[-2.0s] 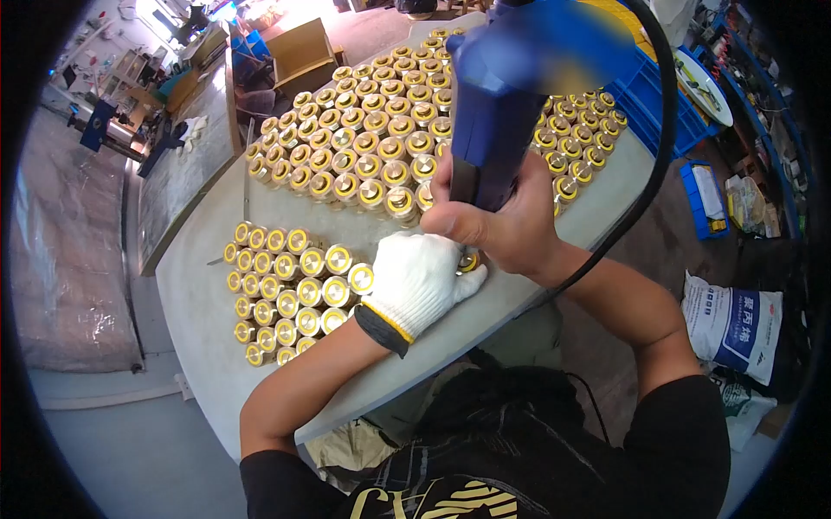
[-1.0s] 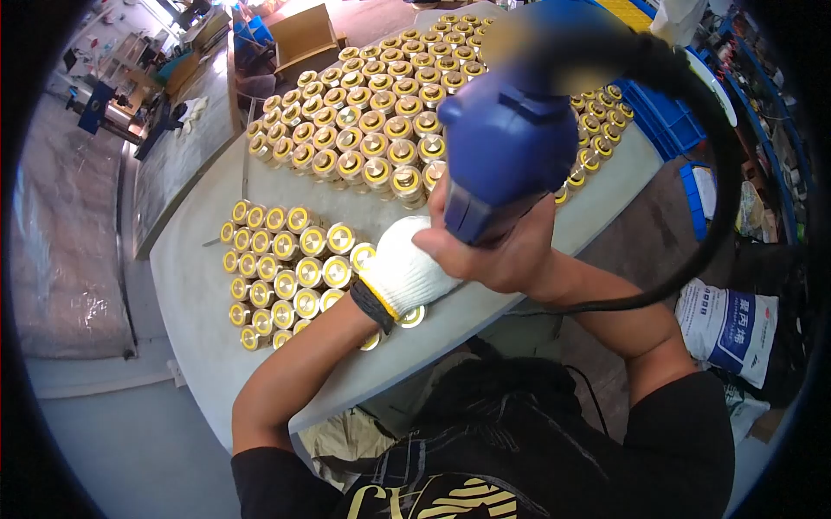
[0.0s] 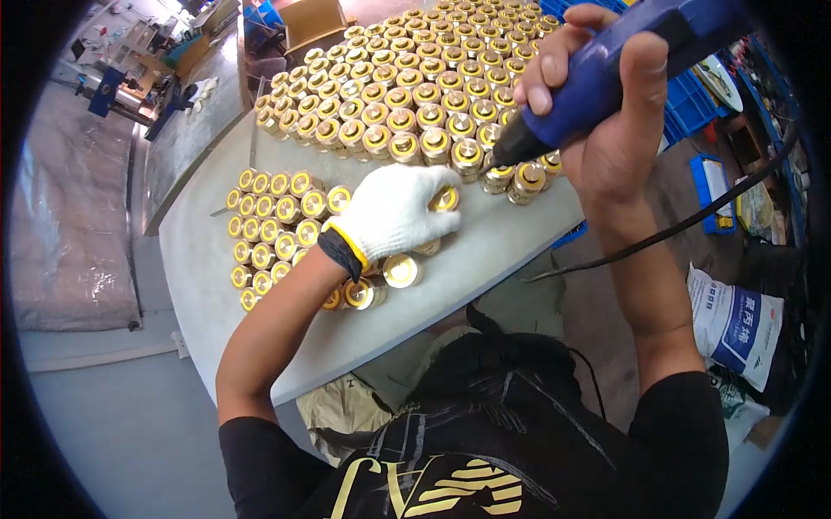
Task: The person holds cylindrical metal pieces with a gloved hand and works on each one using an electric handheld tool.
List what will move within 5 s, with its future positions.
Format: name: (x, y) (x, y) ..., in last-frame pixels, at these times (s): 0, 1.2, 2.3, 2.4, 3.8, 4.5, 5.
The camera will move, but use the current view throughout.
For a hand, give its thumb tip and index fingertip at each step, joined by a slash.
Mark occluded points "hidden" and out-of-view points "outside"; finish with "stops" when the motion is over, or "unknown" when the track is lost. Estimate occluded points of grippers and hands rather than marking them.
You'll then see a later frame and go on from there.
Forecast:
blue corded electric screwdriver: (604, 75) (321, 9) (283, 17) (278, 25) (261, 46) (261, 61) (271, 60)
gold metal cylinder: hidden (346, 128) (339, 156) (338, 158) (337, 161) (343, 162) (344, 163)
left hand: (455, 213)/(450, 186) (346, 141)/(330, 129) (341, 166)/(326, 155) (340, 169)/(321, 158) (342, 175)/(334, 154) (345, 174)/(332, 159) (346, 176)/(329, 162)
right hand: (668, 51)/(557, 16) (282, 35)/(300, 35) (245, 96)/(262, 67) (245, 97)/(263, 74) (238, 90)/(255, 87) (245, 143)/(254, 113) (251, 128)/(258, 111)

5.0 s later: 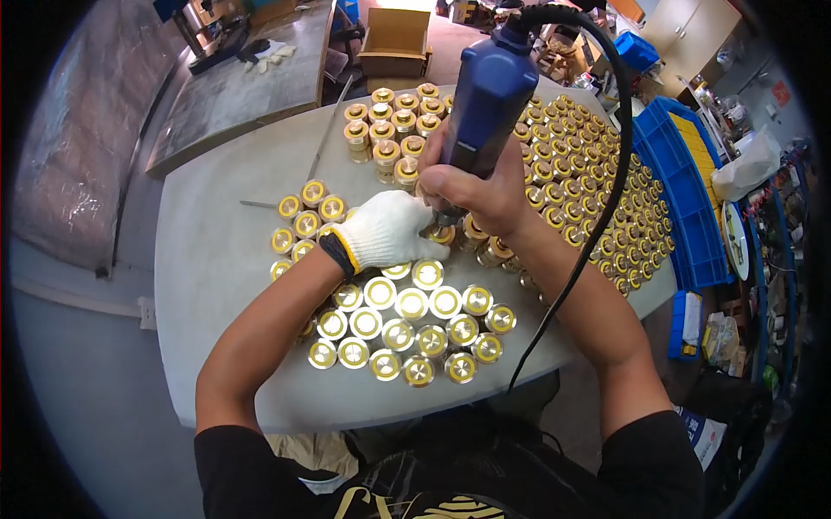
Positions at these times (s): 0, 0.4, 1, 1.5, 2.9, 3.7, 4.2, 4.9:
blue corded electric screwdriver: (483, 119) (504, 131) (593, 122) (579, 126) (553, 141) (627, 155) (616, 159) (587, 149)
left hand: (442, 252)/(423, 224) (440, 254)/(427, 227) (445, 243)/(446, 230) (480, 245)/(459, 219) (484, 262)/(450, 245) (489, 271)/(474, 251) (507, 263)/(500, 233) (503, 278)/(496, 249)
right hand: (421, 182)/(430, 162) (428, 148)/(439, 151) (569, 98)/(553, 114) (539, 120)/(533, 128) (487, 183)/(493, 176) (615, 132)/(589, 140) (587, 146)/(570, 158) (530, 196)/(537, 189)

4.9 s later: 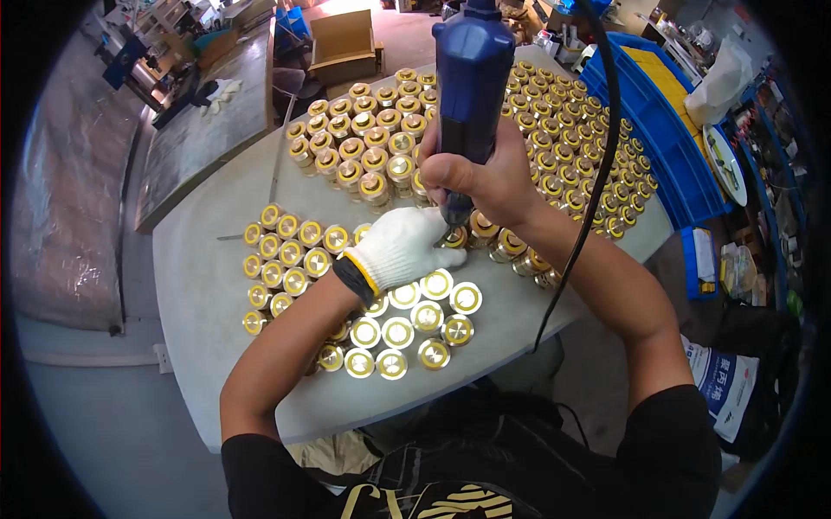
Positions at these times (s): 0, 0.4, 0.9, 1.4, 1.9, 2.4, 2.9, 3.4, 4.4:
blue corded electric screwdriver: (470, 101) (488, 112) (493, 121) (481, 121) (575, 108) (560, 116) (575, 129) (567, 123) (522, 122)
left hand: (457, 256)/(447, 228) (463, 251)/(440, 228) (463, 251)/(443, 226) (460, 251)/(451, 222) (486, 249)/(465, 223) (486, 257)/(471, 218) (484, 260)/(462, 232) (490, 257)/(472, 229) (493, 256)/(479, 235)
right hand: (408, 172)/(433, 160) (424, 189)/(434, 175) (419, 187)/(436, 177) (418, 161)/(439, 159) (534, 97)/(524, 120) (510, 127)/(507, 133) (509, 155)/(510, 151) (503, 161)/(505, 145) (457, 192)/(475, 169)

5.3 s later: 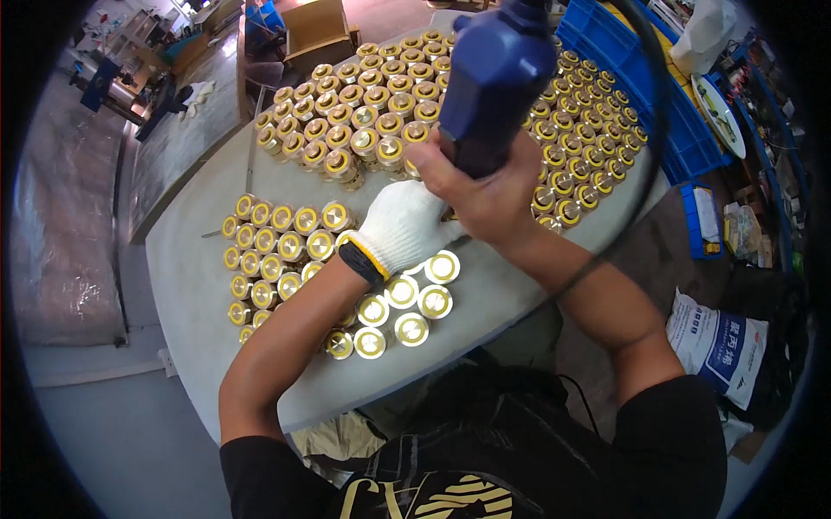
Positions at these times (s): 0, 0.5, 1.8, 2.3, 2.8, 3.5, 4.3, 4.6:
blue corded electric screwdriver: (491, 97) (589, 79) (546, 101) (562, 125) (643, 114) (626, 117) (597, 120) (600, 135)
gold metal cylinder: (515, 220) (515, 220) (515, 220) (515, 220) (515, 220) (509, 236) stops
left hand: (466, 220)/(453, 198) (490, 232)/(471, 201) (499, 231)/(485, 205) (496, 225)/(484, 205) (501, 269)/(490, 243) (515, 251)/(499, 223) (528, 252)/(510, 227) (530, 250)/(513, 227)
right hand: (408, 143)/(431, 142) (545, 76)/(534, 87) (466, 172)/(481, 157) (465, 160)/(488, 148) (619, 107)/(592, 110) (584, 179)/(557, 142) (531, 204)/(539, 180) (524, 205)/(536, 188)

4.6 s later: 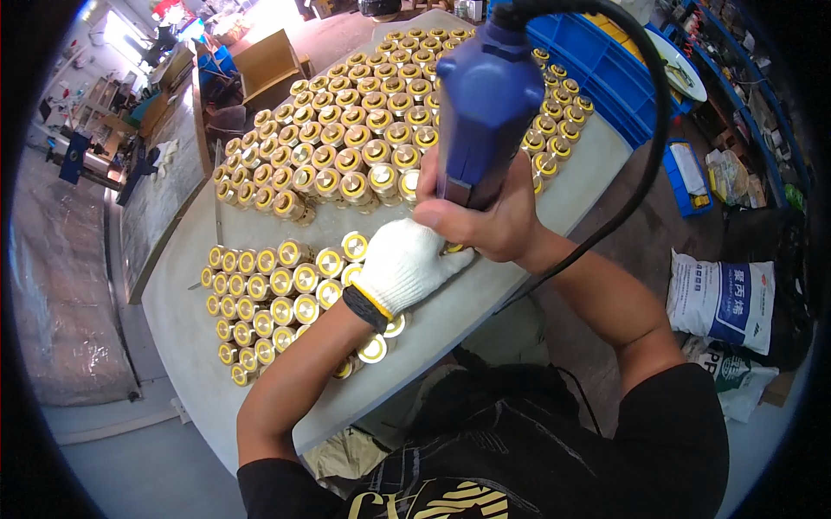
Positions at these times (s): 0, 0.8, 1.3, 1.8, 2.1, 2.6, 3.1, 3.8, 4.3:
blue corded electric screwdriver: (483, 123) (596, 104) (593, 114) (535, 104) (520, 118) (555, 131) (560, 144) (584, 106) (222, 84)
gold metal cylinder: (487, 231) (487, 231) (490, 232) (485, 243) (482, 245) (483, 245) (479, 247) hidden hidden
left hand: (469, 252)/(451, 232) (461, 257)/(451, 237) (492, 248)/(476, 218) (497, 254)/(476, 230) (491, 255)/(476, 231) (493, 256)/(477, 234) (489, 254)/(478, 226) (467, 302)/(457, 281) (281, 218)/(260, 202)
right hand: (413, 217)/(425, 196) (558, 109)/(543, 108) (553, 133)/(529, 123) (454, 180)/(477, 143) (437, 199)/(462, 166) (466, 196)/(479, 183) (457, 191)/(476, 180) (652, 102)/(548, 79) (190, 112)/(211, 108)

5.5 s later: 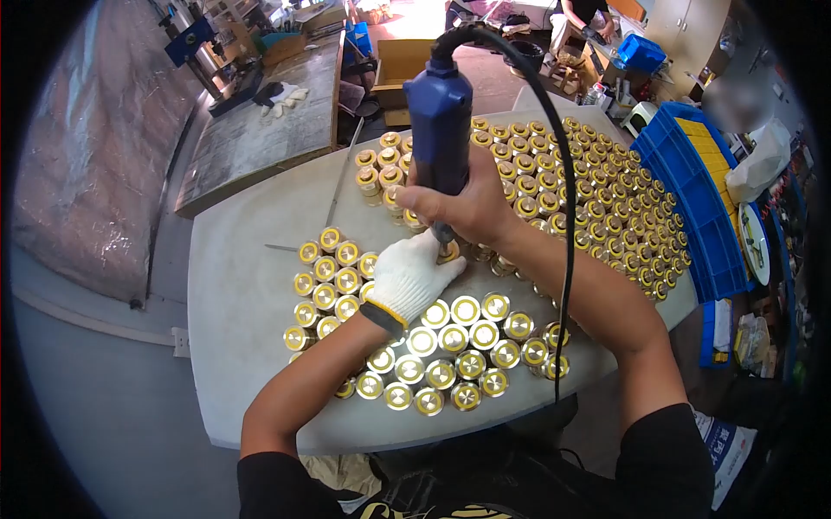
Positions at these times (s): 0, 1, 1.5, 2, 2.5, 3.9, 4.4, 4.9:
blue corded electric screwdriver: (441, 136) (451, 145) (522, 98) (437, 103) (412, 105) (414, 117) (460, 84) (409, 89)
gold metal cylinder: (465, 225) (465, 225) (465, 225) (417, 217) (427, 228) (427, 232) (424, 252) (417, 256)
gold metal cylinder: hidden hidden hidden hidden hidden hidden (415, 198) (393, 198)
left hand: (460, 263)/(436, 254) (460, 264)/(438, 250) (485, 289)/(468, 278) (420, 231)/(401, 206) (438, 238)/(407, 222) (431, 243)/(414, 229) (427, 261)/(421, 246) (394, 213)/(386, 181)
right hand: (395, 199)/(412, 184) (401, 181)/(422, 173) (480, 75)/(485, 96) (399, 102)/(408, 114) (367, 131)/(390, 137) (369, 149)/(387, 150) (416, 70)/(426, 89) (371, 85)/(385, 103)

